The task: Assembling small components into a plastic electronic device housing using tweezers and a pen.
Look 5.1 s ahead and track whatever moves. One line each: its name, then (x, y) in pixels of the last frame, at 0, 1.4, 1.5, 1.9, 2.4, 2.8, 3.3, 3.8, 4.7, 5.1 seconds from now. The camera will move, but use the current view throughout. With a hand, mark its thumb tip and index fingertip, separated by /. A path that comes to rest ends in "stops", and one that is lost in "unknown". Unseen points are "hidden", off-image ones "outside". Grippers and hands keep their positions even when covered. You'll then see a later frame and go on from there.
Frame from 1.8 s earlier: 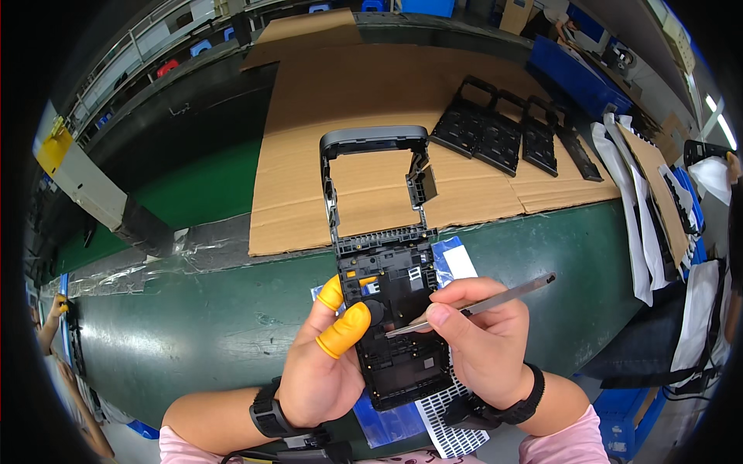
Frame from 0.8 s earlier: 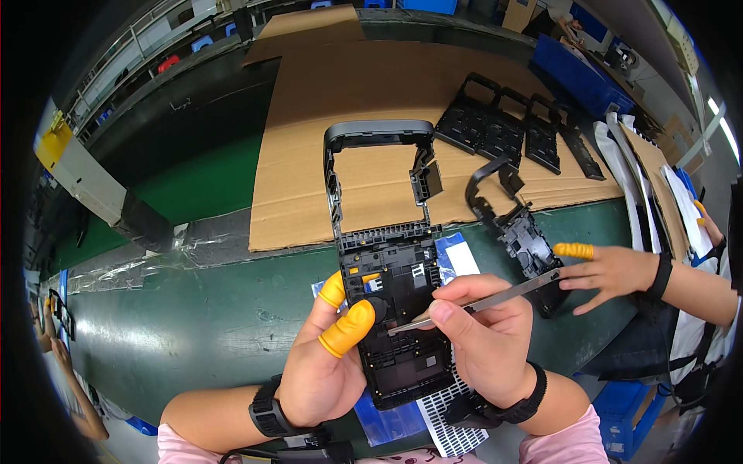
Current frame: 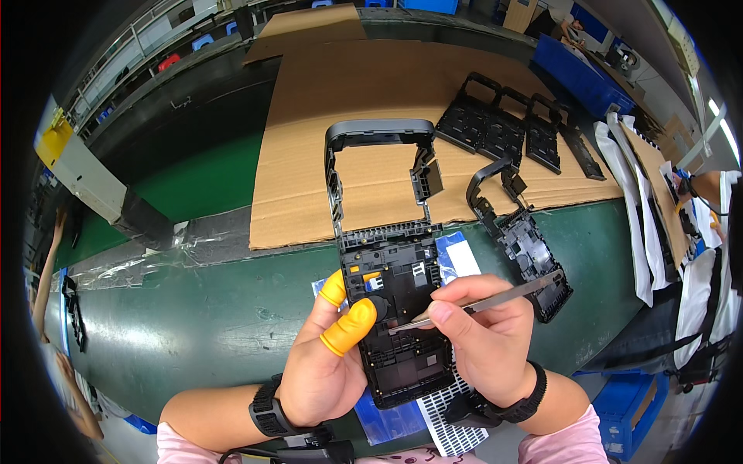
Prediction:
metal tweezers: (477, 305) (542, 271) (588, 262) (647, 246) (636, 279) (498, 287) (492, 291) (480, 306) (478, 302) (485, 287)
black plastic device housing: hidden (344, 224) (290, 170) (257, 152) (257, 152) (257, 152) (257, 152) (257, 152) hidden hidden
black plastic device housing: (525, 244) (525, 244) (525, 244) (525, 244) (562, 251) (390, 254) (351, 230) (379, 253) (385, 251) (350, 215)
right hand: (438, 313)/(439, 292) (532, 264)/(528, 246) (577, 249)/(574, 232) (652, 234)/(648, 220) (637, 267)/(636, 251) (465, 298)/(467, 285) (465, 298)/(465, 286) (441, 320)/(440, 297) (445, 309)/(445, 290) (452, 300)/(452, 287)

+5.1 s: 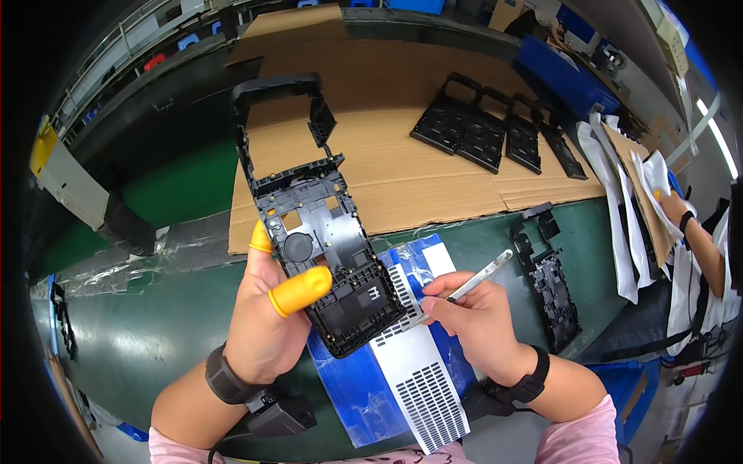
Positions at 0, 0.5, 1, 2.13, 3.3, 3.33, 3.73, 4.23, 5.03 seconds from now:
metal tweezers: (462, 290) (459, 294) (446, 297) (449, 298) (467, 290) (466, 293) (501, 276) (482, 295) (460, 280)
black plastic device housing: (316, 226) (313, 236) (365, 278) hidden (365, 281) (367, 280) (262, 181) hidden hidden
black plastic device housing: (442, 117) (442, 117) (442, 117) (442, 117) (442, 117) (442, 117) (442, 117) (442, 117) (325, 241)
left hand: (328, 280)/(298, 202) (275, 236)/(311, 212) (327, 283)/(352, 255) unknown
right hand: (430, 303)/(429, 290) (428, 306)/(426, 296) (412, 307)/(411, 284) (419, 306)/(416, 290) (437, 296)/(436, 278) (434, 296)/(433, 279) (468, 278)/(464, 266) (447, 308)/(438, 302) (422, 297)/(421, 289)

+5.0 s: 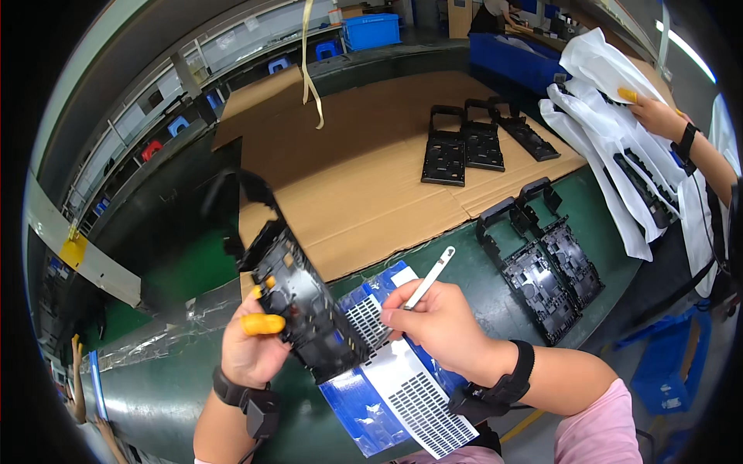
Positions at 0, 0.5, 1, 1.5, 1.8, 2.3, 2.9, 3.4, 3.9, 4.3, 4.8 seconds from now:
metal tweezers: (418, 293) (432, 301) (396, 311) (396, 328) (396, 329) (423, 291) (414, 317) (413, 324) (396, 298) (392, 321) (392, 319)
black plastic device housing: (290, 284) (282, 277) (319, 298) (325, 303) (323, 304) (293, 289) (261, 283) (277, 293) (307, 305) (333, 308) (336, 306)
left hand: (271, 310)/(285, 272) (254, 288)/(266, 258) (287, 314)/(299, 285) (293, 320)/(305, 295) (267, 320)/(311, 304) (316, 353)/(265, 280) (229, 291)/(252, 262) (255, 306)/(261, 275) (264, 304)/(294, 282) (299, 321)/(313, 293) (296, 326)/(315, 294)
right hand: (385, 314)/(385, 308) (407, 312)/(406, 306) (372, 327)/(368, 303) (375, 344)/(369, 323) (372, 346)/(368, 324) (406, 298)/(403, 278) (391, 332)/(388, 324) (391, 338)/(388, 330) (380, 302)/(373, 280) (367, 336)/(365, 312) (368, 333)/(364, 311)

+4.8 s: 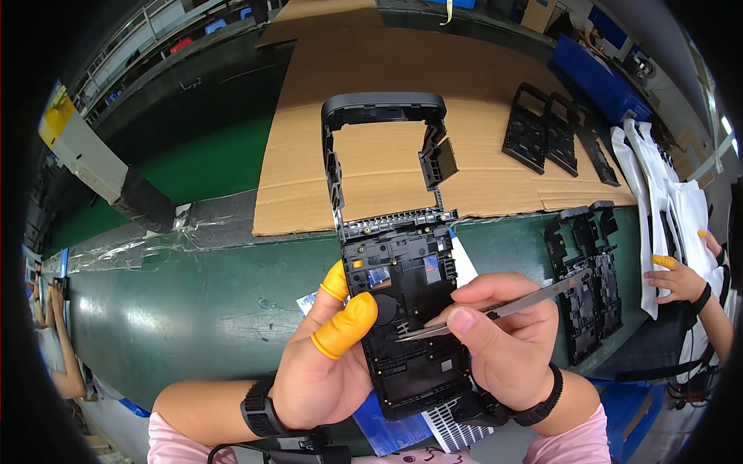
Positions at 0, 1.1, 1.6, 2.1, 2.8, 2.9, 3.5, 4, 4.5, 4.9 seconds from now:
metal tweezers: (497, 312) (514, 269) (595, 237) (665, 255) (638, 296) (578, 298) (460, 313) (522, 293) (498, 298) (495, 298)
black plastic device housing: (403, 269) (255, 171) hidden hidden hidden hidden hidden hidden hidden hidden
black plastic device housing: (576, 296) (576, 296) (576, 296) (576, 296) (458, 147) (372, 175) (295, 240) (385, 239) (395, 243) (392, 242)
left hand: (361, 294)/(387, 248) (228, 157)/(244, 142) (446, 209)/(444, 193) (636, 211)/(642, 211) (411, 145)/(412, 141) (316, 151)/(320, 149) (266, 241)/(283, 219) (361, 267)/(364, 219) (372, 278)/(371, 226) unknown
right hand: (457, 322)/(459, 291) (469, 273)/(465, 261) (592, 234)/(584, 231) (676, 226)/(671, 219) (632, 286)/(635, 264) (551, 309)/(545, 294) (426, 326)/(422, 319) (485, 305)/(487, 276) (458, 311)/(461, 284) (454, 312)/(456, 289)

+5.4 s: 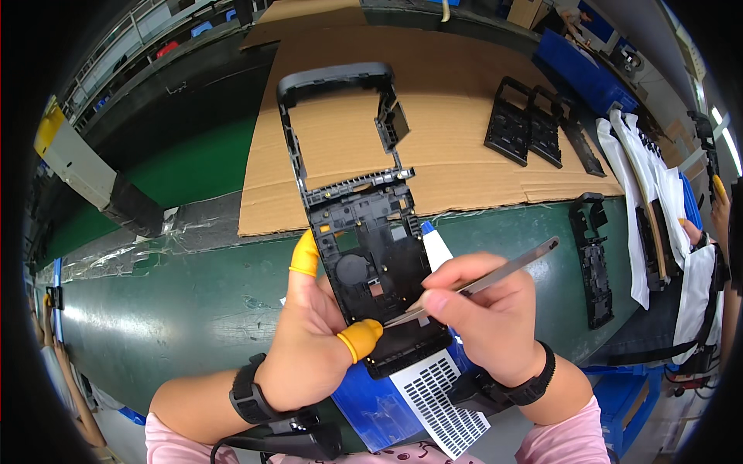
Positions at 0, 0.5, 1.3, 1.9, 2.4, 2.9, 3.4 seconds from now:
metal tweezers: (471, 288) (436, 291) (479, 296) (471, 296) (471, 296) (513, 248) (469, 253)
black plastic device housing: (369, 235) (247, 186) (384, 272) (386, 274) (388, 275) (200, 156) (163, 141)
left hand: (379, 332)/(335, 219) (196, 184)/(219, 144) (354, 283)/(364, 240) (358, 295)/(366, 246) (389, 343)/(361, 248) (179, 137)/(174, 130) (429, 109)/(407, 108)
right hand: (431, 303)/(430, 279) (404, 309)/(399, 302) (438, 311)/(442, 281) (433, 308)/(432, 285) (430, 309)/(430, 290) (490, 246)/(484, 233) (430, 271)/(429, 263)

